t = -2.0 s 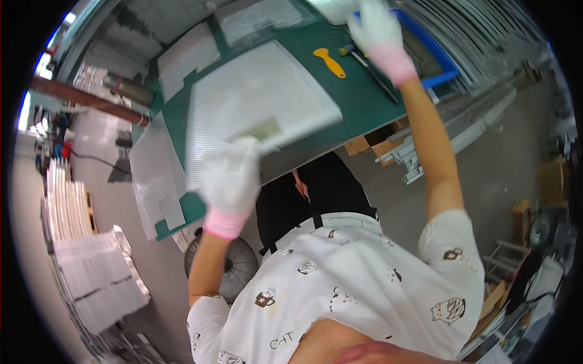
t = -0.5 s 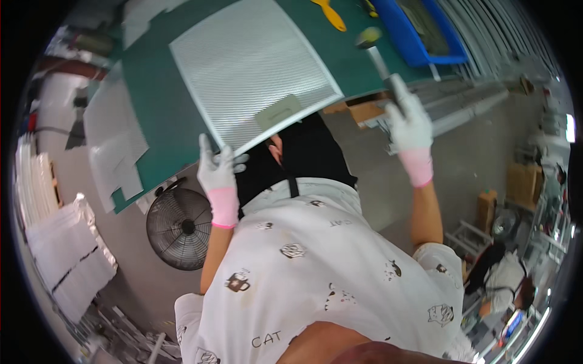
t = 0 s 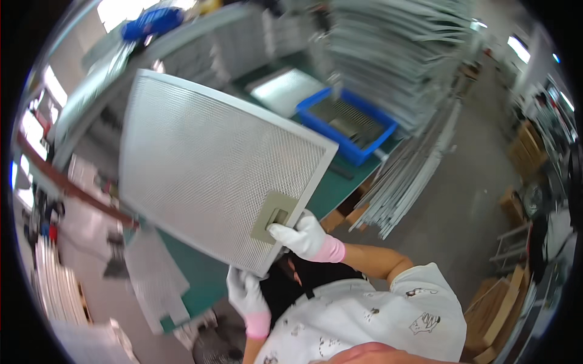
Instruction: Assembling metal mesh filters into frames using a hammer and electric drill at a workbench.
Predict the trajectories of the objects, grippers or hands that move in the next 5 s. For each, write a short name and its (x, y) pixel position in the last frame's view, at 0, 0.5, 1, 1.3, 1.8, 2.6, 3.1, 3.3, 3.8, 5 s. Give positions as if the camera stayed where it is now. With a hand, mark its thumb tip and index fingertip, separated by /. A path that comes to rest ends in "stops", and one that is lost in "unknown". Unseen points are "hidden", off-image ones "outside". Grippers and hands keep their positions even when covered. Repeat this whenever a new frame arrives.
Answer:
notched silver mesh sheet: (155, 273) (155, 273) (155, 273) (141, 275) (156, 260) (253, 225) stops
fine notched mesh sheet: (169, 158) (169, 158) (169, 158) (169, 158) (169, 158) (169, 158) (171, 156) (164, 157) (168, 160) (224, 214)
left hand: (248, 275)/(235, 259) (152, 282)/(134, 270) (151, 312)/(148, 309) (127, 304)/(128, 302) (153, 310)/(154, 306) (175, 199)/(171, 197) (155, 177)/(151, 180) (149, 175)/(145, 176) (155, 178)/(153, 183) (202, 235)/(193, 231)

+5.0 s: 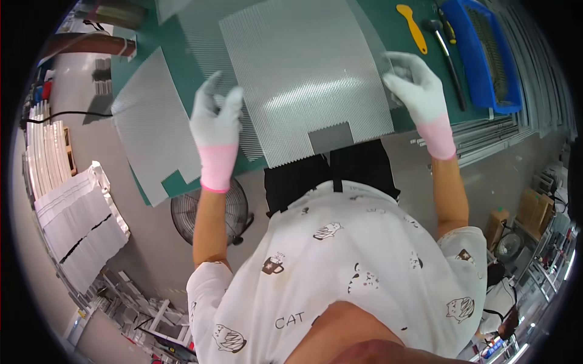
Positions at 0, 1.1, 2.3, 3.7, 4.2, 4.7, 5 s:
fine notched mesh sheet: (287, 59) (304, 71) (308, 60) hidden hidden hidden hidden
left hand: (235, 81)/(219, 71) (268, 113)/(240, 96) (278, 83)/(270, 67) (267, 87)/(236, 71) (275, 85)/(284, 77) (281, 85)/(290, 79) (280, 86)/(289, 78)
right hand: (387, 72)/(386, 52) (382, 116)/(385, 98) unknown

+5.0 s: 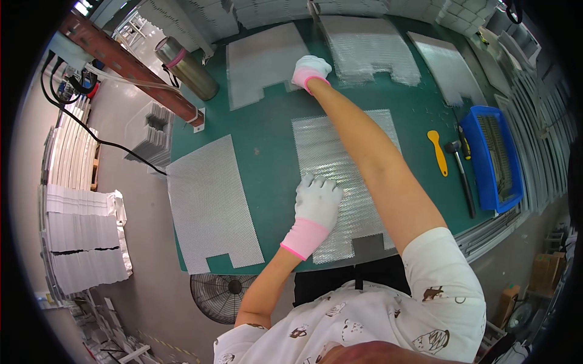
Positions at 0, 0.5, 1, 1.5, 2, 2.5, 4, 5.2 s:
notched silver mesh sheet: (212, 204) (212, 204) (212, 204) (212, 204) (212, 204) (212, 204) (212, 204) (199, 206)
fine notched mesh sheet: (265, 62) (271, 54) (272, 57) (268, 57) (262, 32) (294, 79) (355, 187) (355, 184)
left hand: (329, 200)/(338, 194) (332, 201)/(337, 196) (317, 184)/(327, 174) (239, 78)/(229, 82) (220, 44)/(224, 44) (232, 100)/(229, 94) (318, 216)/(299, 196) (172, 232)/(169, 232)
right hand: (302, 74)/(307, 69) (303, 61)/(308, 53) (301, 85)/(310, 72) (296, 87)/(305, 75) (308, 29)/(321, 29) (364, 77)/(359, 66) (403, 215)/(410, 197) (408, 207)/(397, 184)

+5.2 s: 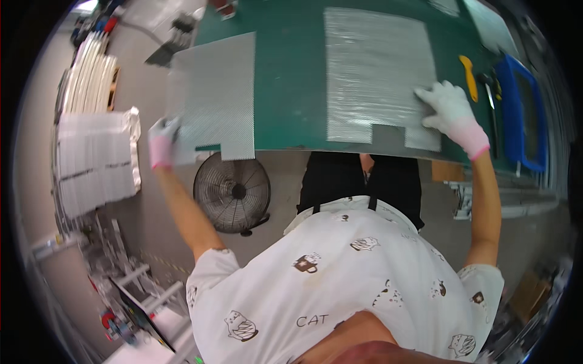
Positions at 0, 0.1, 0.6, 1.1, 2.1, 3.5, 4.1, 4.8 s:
notched silver mesh sheet: (212, 98) (205, 102) (232, 80) (247, 81) (201, 95) (232, 77) stops
coarse notched mesh sheet: (492, 25) (492, 25) (492, 25) (492, 25) (492, 25) (492, 25) hidden (402, 38)
left hand: (179, 119)/(177, 121) (153, 127)/(157, 124) (185, 103)/(192, 99) (196, 101)/(194, 95) (176, 106)/(171, 112) (188, 116)/(172, 106) (229, 78)/(221, 62) (386, 43)/(378, 26)
right hand: (431, 120)/(422, 92) (428, 119)/(418, 91) (392, 79)/(383, 58) (245, 84)/(268, 72) (211, 88)/(218, 89) (469, 35)/(480, 34) unknown

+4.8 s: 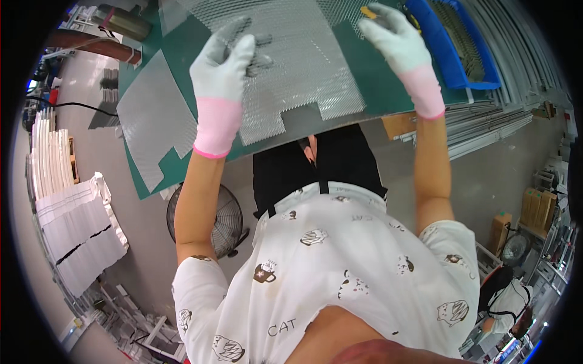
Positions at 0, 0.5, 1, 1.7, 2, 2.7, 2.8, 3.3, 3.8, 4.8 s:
coarse notched mesh sheet: (287, 18) (294, 64) (282, 69) (276, 67) (277, 70) (277, 70) (277, 70) (280, 61) (308, 88) (298, 98)
olive plastic latch handle: hidden hidden hidden hidden hidden hidden hidden (467, 39) (370, 191) (335, 151)
left hand: (252, 33)/(247, 20) (234, 90)/(209, 79) (249, 103)/(223, 89) (251, 102)/(223, 88) (252, 107)/(223, 96) (266, 121)/(267, 88) (262, 120)/(268, 91) (261, 118)/(266, 84) (294, 163)/(296, 132) (306, 159)/(304, 151)
right hand: (372, 24)/(379, 11) (357, 51)/(361, 37) (344, 74)/(351, 60) (330, 98)/(350, 55) (313, 128)/(327, 70) (354, 79)/(349, 50) (435, 43)/(436, 32) (470, 52)/(469, 44) (374, 189)/(375, 188) (344, 147)/(335, 144)

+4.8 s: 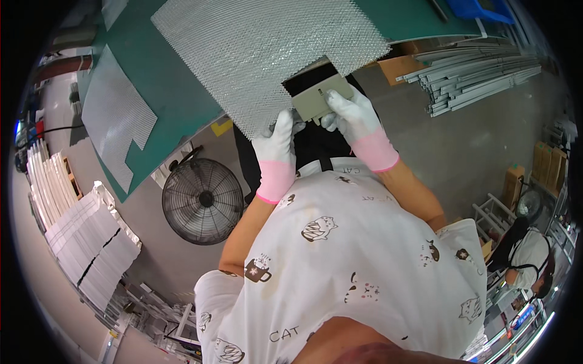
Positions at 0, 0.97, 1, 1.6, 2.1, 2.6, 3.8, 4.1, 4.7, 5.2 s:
coarse notched mesh sheet: (266, 45) (263, 32) (263, 33) (277, 50) (248, 2) outside stops
olive plastic latch handle: (322, 98) (318, 92) (317, 91) (329, 105) (260, 12) stops
bendable aluminum frame strip: hidden hidden hidden hidden hidden (454, 88) (318, 260) (318, 190) (329, 182) (325, 183)
left hand: (284, 114)/(284, 105) (330, 63)/(328, 55) (328, 60)/(327, 54) (310, 73)/(293, 27) (257, 20)/outside (210, 36)/(207, 11) unknown
right hand: (331, 92)/(321, 91) (315, 85)/(309, 91) (312, 83)/(307, 90) (332, 106)/(321, 115) (381, 65)/(378, 62) (463, 76)/(461, 70) unknown

